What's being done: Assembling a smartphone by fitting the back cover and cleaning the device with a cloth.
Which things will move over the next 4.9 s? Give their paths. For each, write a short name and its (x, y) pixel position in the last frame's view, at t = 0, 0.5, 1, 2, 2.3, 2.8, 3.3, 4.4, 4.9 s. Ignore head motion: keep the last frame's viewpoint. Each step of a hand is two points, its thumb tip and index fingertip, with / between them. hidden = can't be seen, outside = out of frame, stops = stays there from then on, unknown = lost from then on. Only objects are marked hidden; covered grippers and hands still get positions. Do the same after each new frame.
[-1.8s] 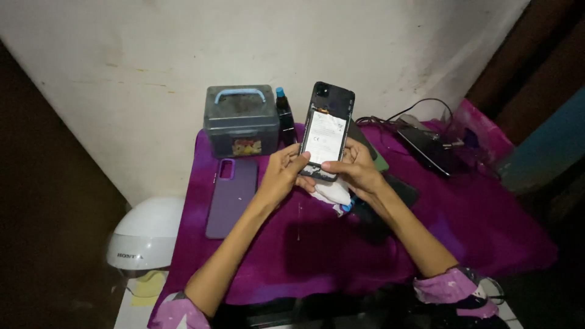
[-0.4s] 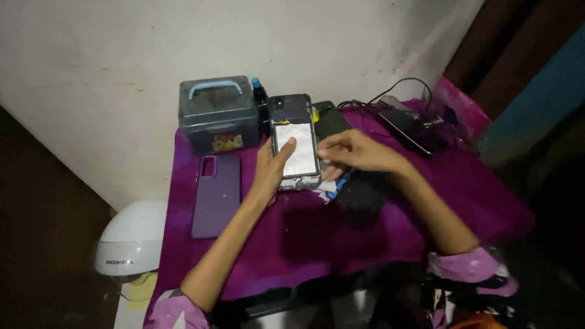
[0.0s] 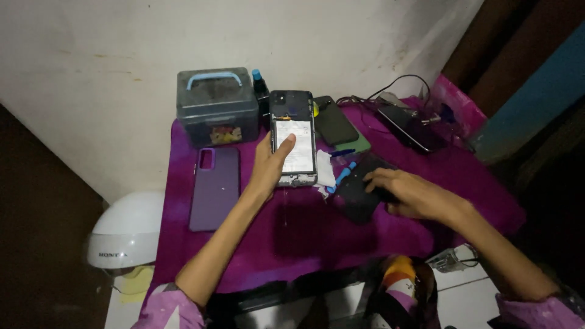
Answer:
glossy purple phone back cover: (364, 189) (370, 183) (303, 129) (293, 138) (291, 140) (293, 140) (294, 136) (284, 137) (290, 137)
left hand: (297, 133)/(297, 131) (298, 135)/(298, 138) (295, 132)/(303, 139) (274, 123)/(295, 131) (281, 130)/(292, 132) (291, 130)/(298, 138) (289, 128)/(292, 143) (253, 126)/(264, 153) (282, 127)/(280, 145)
right hand: (387, 210)/(370, 192) (400, 195)/(380, 182) (316, 124)/(319, 106) (308, 137)/(312, 125) (305, 141)/(309, 124) (304, 142)/(309, 121) (304, 140)/(309, 132) (296, 157)/(301, 146) (293, 150)/(297, 141)

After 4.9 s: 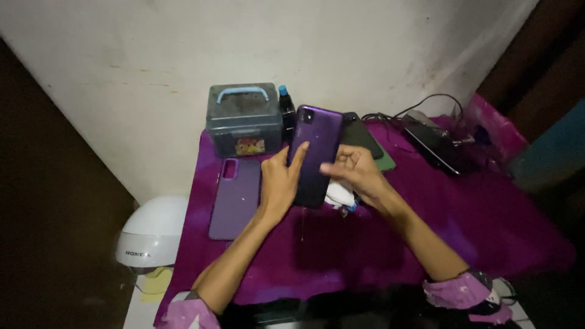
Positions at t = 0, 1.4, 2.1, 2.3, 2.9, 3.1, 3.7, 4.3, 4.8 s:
black smartphone: (314, 157) (326, 175) (325, 180) (322, 180) (326, 179) (324, 178) (323, 186) (325, 193) (330, 178)
glossy purple phone back cover: (314, 156) (326, 175) (325, 180) (322, 180) (326, 179) (324, 178) (323, 186) (325, 193) (332, 178)
left hand: (306, 145)/(303, 162) (331, 175)/(318, 187) (328, 180)/(313, 191) (327, 178)/(311, 190) (334, 168)/(333, 174) (327, 165)/(340, 185) (330, 178)/(341, 193) (333, 177)/(348, 201) (338, 197)/(341, 186)
right hand: (316, 168)/(320, 159) (350, 137)/(348, 139) (344, 143)/(339, 147) (342, 138)/(334, 145) (345, 138)/(340, 145) (345, 134)/(339, 141) (344, 138)/(337, 148) (346, 141)/(338, 155) (346, 133)/(331, 127)

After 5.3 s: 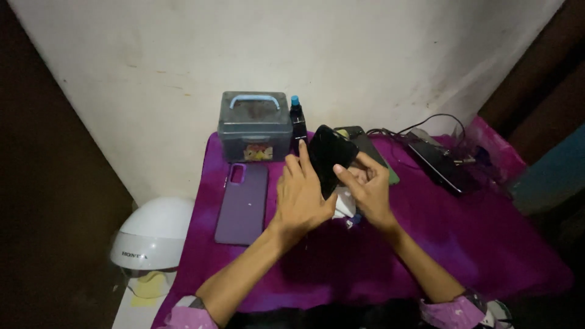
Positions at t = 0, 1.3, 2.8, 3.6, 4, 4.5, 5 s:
black smartphone: (326, 164) (328, 174) (305, 149) (285, 168) (289, 168) (291, 170) (292, 175)
left hand: (333, 194)/(301, 142) (336, 182)/(323, 169) (319, 154)/(302, 150) (299, 162)/(304, 164) (302, 167)/(302, 157) (300, 169)/(306, 158) (292, 169)/(310, 157)
right hand: (335, 172)/(340, 151) (344, 157)/(353, 155) (315, 195)/(319, 177) (321, 187)/(326, 177) (325, 181)/(331, 195) (324, 190)/(330, 196) (318, 195)/(323, 196)

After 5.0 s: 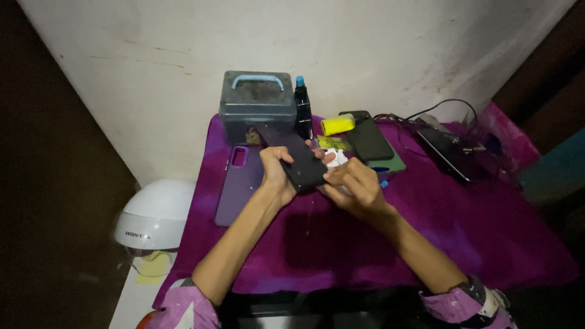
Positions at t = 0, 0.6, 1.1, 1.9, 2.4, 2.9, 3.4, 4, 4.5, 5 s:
black smartphone: (293, 158) (303, 154) (304, 156) (317, 165) (320, 170) (322, 178) (327, 183) (331, 191) (330, 197) (331, 199)
glossy purple phone back cover: (293, 158) (303, 154) (304, 156) (317, 165) (320, 170) (322, 178) (327, 183) (331, 191) (330, 197) (331, 199)
left hand: (294, 152)/(313, 140) (306, 131)/(309, 141) (326, 149)/(306, 143) (341, 165)/(322, 149) (347, 173)/(332, 161) (348, 181)/(334, 170) (327, 156)/(329, 174) (332, 168)/(325, 186) (336, 170)/(328, 191) (332, 165)/(321, 194)
right hand: (320, 180)/(325, 180) (326, 176)/(332, 194) (323, 193)/(331, 177) (352, 138)/(343, 144) (339, 156)/(346, 159) (348, 144)/(357, 151) (353, 141)/(353, 146) (349, 146)/(342, 150) (348, 148)/(344, 150) (348, 149)/(350, 152)

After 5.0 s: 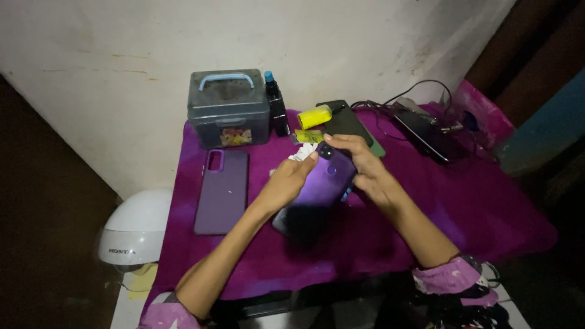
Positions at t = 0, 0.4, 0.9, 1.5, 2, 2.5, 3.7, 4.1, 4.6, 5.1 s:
black smartphone: (315, 193) (316, 192) (312, 181) (318, 186) (321, 190) (321, 189) (322, 189) (321, 183) (320, 187) (325, 177)
glossy purple phone back cover: (315, 193) (316, 192) (312, 181) (318, 186) (321, 190) (321, 189) (322, 189) (321, 183) (320, 187) (325, 177)
left hand: (313, 159)/(305, 189) (313, 154)/(312, 181) (300, 146)/(302, 172) (300, 132)/(306, 164) (301, 136)/(305, 167) (298, 136)/(307, 167) (296, 136)/(313, 166) (310, 145)/(313, 172) (300, 145)/(309, 175) (314, 150)/(310, 183)
right hand: (328, 142)/(330, 144) (322, 139)/(325, 151) (321, 139)/(317, 135) (319, 137)/(316, 135) (316, 141)/(318, 146) (315, 134)/(319, 147) (318, 132)/(321, 146) (325, 130)/(327, 143) (322, 132)/(325, 146) (333, 125)/(335, 140)

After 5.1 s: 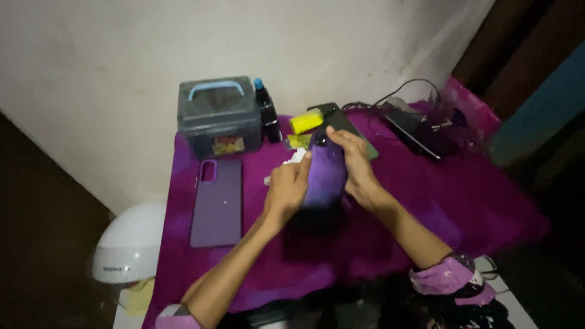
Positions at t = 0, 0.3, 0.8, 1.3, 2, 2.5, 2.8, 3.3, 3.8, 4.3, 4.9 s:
black smartphone: (321, 181) (322, 183) (326, 174) (328, 173) (314, 187) (313, 191) (315, 192) (315, 196) (314, 200) (314, 205) (313, 209)
glossy purple phone back cover: (321, 181) (322, 183) (326, 174) (328, 173) (314, 187) (313, 191) (315, 192) (315, 196) (314, 200) (314, 205) (313, 209)
left hand: (308, 154)/(306, 187) (306, 155)/(307, 187) (311, 161)/(313, 180) (312, 161)/(313, 183) (313, 156)/(306, 178) (317, 159)/(308, 179) (320, 158)/(308, 181) (320, 159)/(309, 182) (321, 163)/(313, 181) (322, 167)/(326, 157) (325, 175)/(317, 188)
right hand: (326, 128)/(329, 143) (326, 128)/(330, 143) (331, 120)/(333, 129) (336, 126)/(336, 127) (311, 146)/(311, 145) (314, 148)/(314, 146) (313, 148)/(313, 146) (318, 152)/(319, 151) (312, 151)/(324, 154) (314, 155)/(314, 151) (319, 141)/(318, 148)

